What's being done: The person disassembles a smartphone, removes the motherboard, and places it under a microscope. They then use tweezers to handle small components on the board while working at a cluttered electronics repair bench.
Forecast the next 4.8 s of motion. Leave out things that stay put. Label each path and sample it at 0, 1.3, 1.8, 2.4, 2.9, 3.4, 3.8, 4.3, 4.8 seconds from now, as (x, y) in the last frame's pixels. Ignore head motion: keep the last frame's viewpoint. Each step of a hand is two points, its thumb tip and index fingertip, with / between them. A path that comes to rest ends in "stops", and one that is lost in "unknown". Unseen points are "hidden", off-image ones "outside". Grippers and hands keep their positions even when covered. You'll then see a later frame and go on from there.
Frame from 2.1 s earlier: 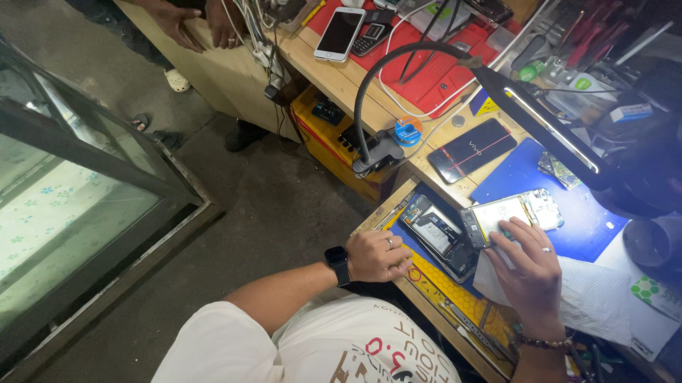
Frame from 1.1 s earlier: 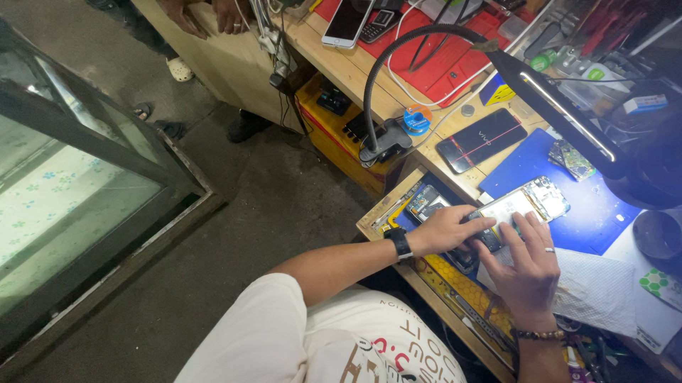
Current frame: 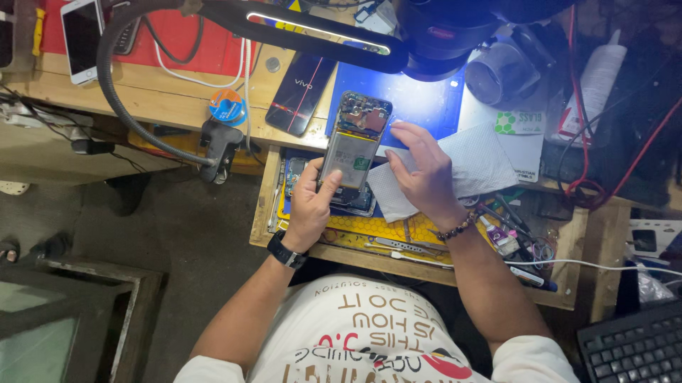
opened smartphone frame with battery: (355, 147) (366, 180) (367, 183) stops
phone motherboard: (363, 114) (366, 149) stops
left hand: (338, 174)/(343, 164) (357, 182)/(358, 165) stops
right hand: (388, 152)/(395, 129) (376, 174)/(376, 161) (375, 175)/(375, 164) (373, 178)/(371, 165) (368, 177)/(366, 165) (366, 178)/(367, 172) (375, 172)/(375, 161) stops

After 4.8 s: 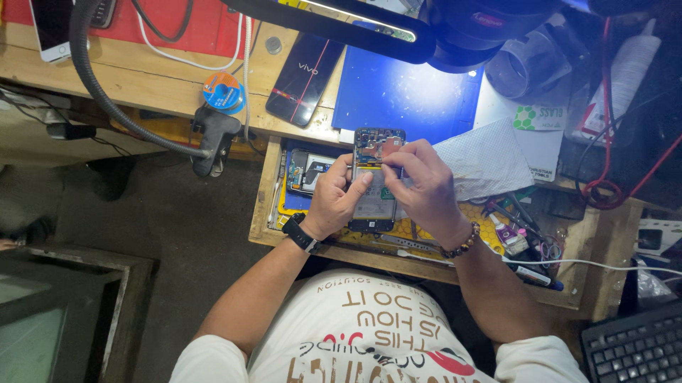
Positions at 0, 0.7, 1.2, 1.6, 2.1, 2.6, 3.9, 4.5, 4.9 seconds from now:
opened smartphone frame with battery: (376, 180) (379, 184) (380, 187) (380, 187) (351, 162) (381, 226) (382, 229) (373, 228) (373, 228)
phone motherboard: (379, 145) (383, 150) (386, 155) (392, 147) (433, 121) (437, 118) (430, 114) (426, 116) (422, 115)
left hand: (370, 177)/(370, 159) (372, 180)/(372, 162) (376, 182)/(375, 167) (373, 181)/(373, 167) (339, 161)/(341, 130) (379, 226)/(393, 202) (385, 229)/(386, 203) (415, 137)/(408, 88) (414, 137)/(415, 84)
right hand: (384, 168)/(388, 160) (409, 156)/(408, 139) (403, 157)/(408, 146) (414, 149)/(419, 140) (454, 130)/(470, 121) (456, 130)/(470, 121) (451, 128)/(456, 120) (439, 140)/(444, 136) (433, 141)/(434, 135)

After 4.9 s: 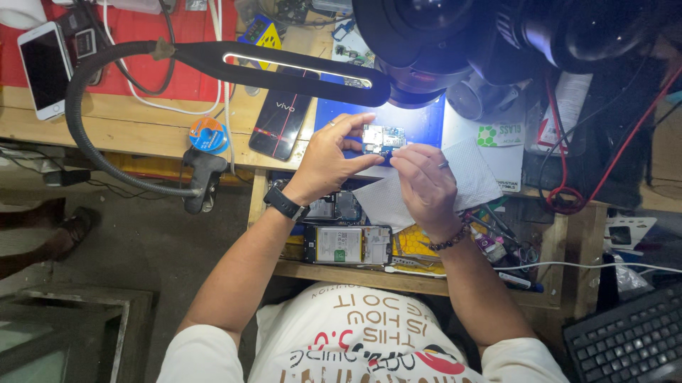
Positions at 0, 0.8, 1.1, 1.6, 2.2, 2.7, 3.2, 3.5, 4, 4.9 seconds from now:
phone motherboard: (384, 140) (378, 139) (377, 135) (379, 133) (384, 132) (385, 132) (392, 132) (391, 129) (394, 132) (395, 125)
left hand: (380, 160)/(376, 114) (377, 156)/(368, 124) (378, 153)/(365, 127) (381, 160)/(368, 122) (378, 161)/(368, 127) (378, 153)/(370, 132) (376, 152)/(377, 137) (374, 149)/(374, 135) (374, 149)/(375, 138) (373, 146)/(375, 132)
right hand: (397, 163)/(394, 158) (392, 151)/(401, 132) (391, 151)/(398, 134) (392, 149)/(398, 134) (395, 151)/(404, 135) (399, 149)/(401, 132) (395, 150)/(407, 124) (388, 154)/(410, 128) (392, 152)/(407, 130) (390, 143)/(412, 115)

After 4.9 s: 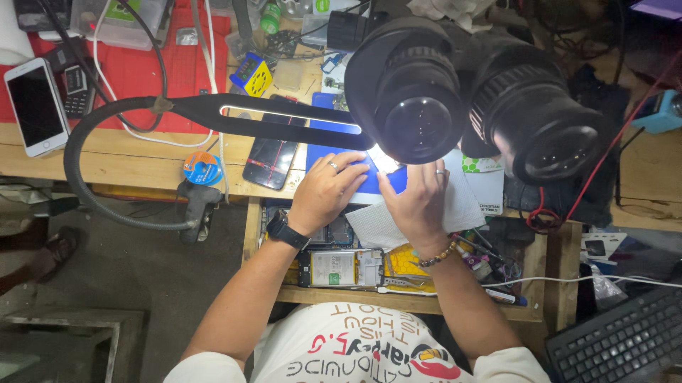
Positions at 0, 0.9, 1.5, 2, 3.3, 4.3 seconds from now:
phone motherboard: (384, 161) (388, 160) (391, 159) (397, 168) stops
left hand: (364, 180)/(365, 168) (368, 178)/(367, 165) (372, 180)/(377, 160) (376, 182)/(379, 161) stops

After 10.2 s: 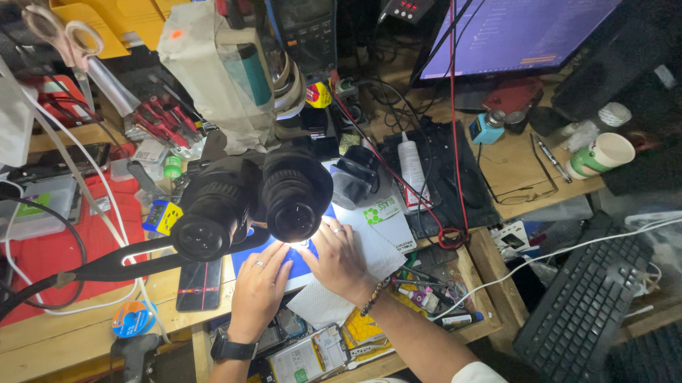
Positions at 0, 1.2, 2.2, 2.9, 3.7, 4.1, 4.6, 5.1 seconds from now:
phone motherboard: (300, 245) (300, 244) (299, 245) (344, 268) (286, 271) (287, 274) (283, 272) (281, 273)
white paper towel: (325, 301) (325, 301) (325, 301) (325, 301) (335, 308) (340, 300) stops
metal tweezers: hidden hidden hidden hidden (365, 366) (365, 366) (364, 361) (362, 320)
left hand: (290, 265)/(285, 245) (290, 265)/(285, 246) (288, 266)/(284, 247) (333, 291)/(332, 275) (287, 290)/(274, 264) (288, 291)/(272, 263) (285, 289)/(268, 262) (278, 292)/(265, 264)
right hand: (300, 252)/(307, 231) (300, 250)/(307, 232) (298, 252)/(304, 232) (344, 280)/(354, 261) (333, 272)/(334, 264) (376, 346)/(374, 340) (377, 355)/(376, 347) (380, 318)/(374, 312)

